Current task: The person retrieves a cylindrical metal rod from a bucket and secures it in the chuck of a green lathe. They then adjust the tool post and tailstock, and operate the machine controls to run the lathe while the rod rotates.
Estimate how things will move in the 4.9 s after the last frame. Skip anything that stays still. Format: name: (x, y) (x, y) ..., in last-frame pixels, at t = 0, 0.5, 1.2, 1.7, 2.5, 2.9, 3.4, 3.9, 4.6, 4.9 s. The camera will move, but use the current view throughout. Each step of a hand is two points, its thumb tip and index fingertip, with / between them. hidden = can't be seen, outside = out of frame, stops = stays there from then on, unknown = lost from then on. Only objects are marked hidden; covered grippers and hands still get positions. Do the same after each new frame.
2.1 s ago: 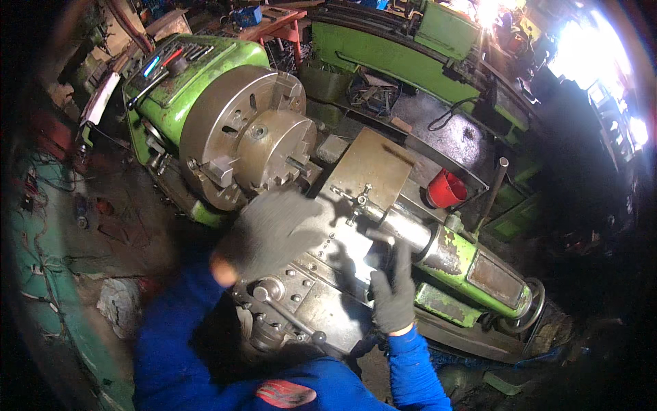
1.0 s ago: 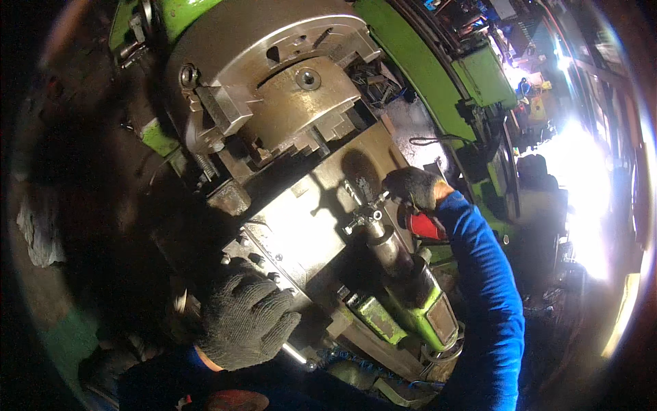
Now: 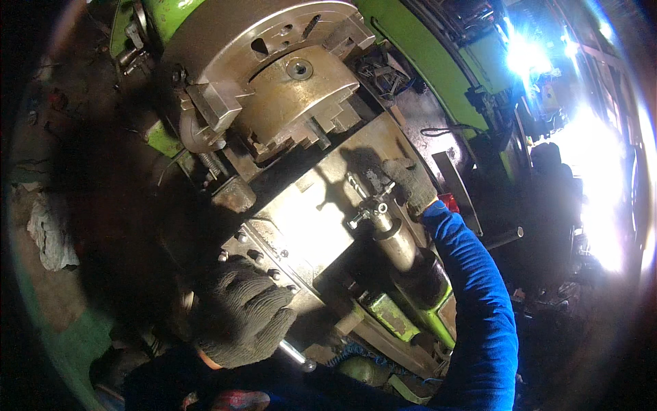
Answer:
left hand: (280, 323)/(283, 310) (288, 319)/(291, 307) (291, 324)/(296, 315) (291, 330)/(296, 319) (299, 326)/(296, 304) (295, 331)/(296, 318) (289, 324)/(288, 318) (280, 323)/(282, 311) (278, 318)/(284, 308) (279, 313)/(283, 305)
right hand: (386, 165)/(381, 178) (394, 178)/(388, 173) (410, 173)/(399, 172) (410, 182)/(398, 178) (405, 188)/(398, 192) (411, 197)/(402, 182) (392, 177)/(391, 167) (384, 161)/(380, 164) (370, 186)/(389, 195) (370, 188)/(377, 190)

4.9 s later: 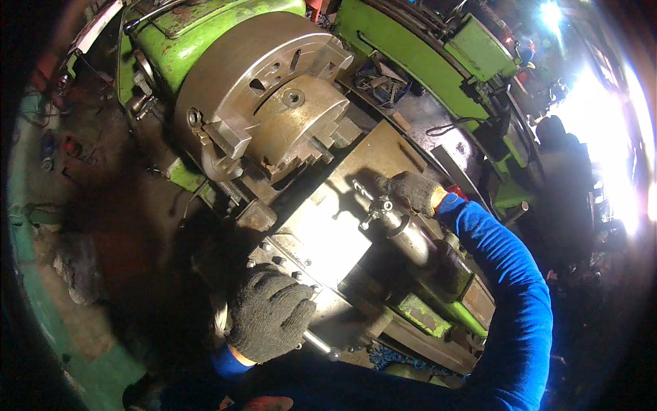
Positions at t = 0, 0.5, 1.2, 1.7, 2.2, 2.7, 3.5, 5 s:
short shiny metal cylinder: hidden hidden hidden hidden hidden hidden (410, 280) (359, 341)
left hand: (305, 312)/(308, 303) (302, 307)/(302, 302) (314, 316)/(315, 303) (319, 322)/(317, 305) (312, 315)/(314, 306) (295, 304)/(300, 295) (302, 288)/(297, 285) (231, 400)/(239, 386)
right hand: (381, 193)/(389, 195) (401, 187)/(393, 184) (410, 188)/(402, 186) (401, 187)/(410, 193) (399, 185)/(390, 171) (379, 166)/(372, 162) (404, 285)/(411, 274) outside/(376, 373)

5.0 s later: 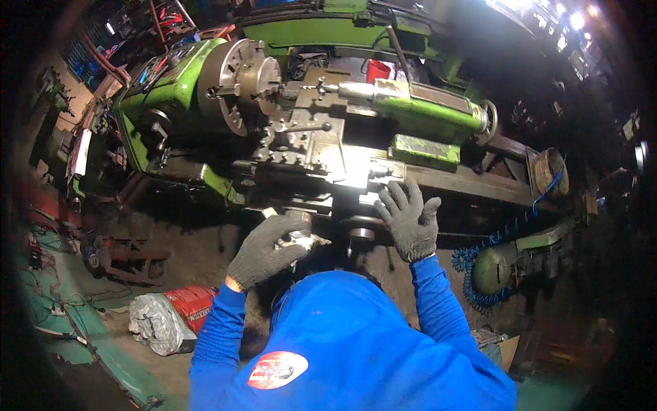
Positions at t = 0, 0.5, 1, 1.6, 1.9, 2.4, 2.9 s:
left hand: (300, 247)/(298, 222) (392, 204)/(399, 195) (384, 195)/(381, 191) (386, 211)/(384, 203) (376, 205)/(379, 197) (368, 203)/(370, 195) (356, 195)/(354, 191)
right hand: (442, 200)/(406, 178) (397, 194)/(405, 180) (392, 231)/(382, 229) (409, 211)/(395, 202) (420, 207)/(395, 197) (412, 202)/(394, 193) (409, 225)/(393, 217)

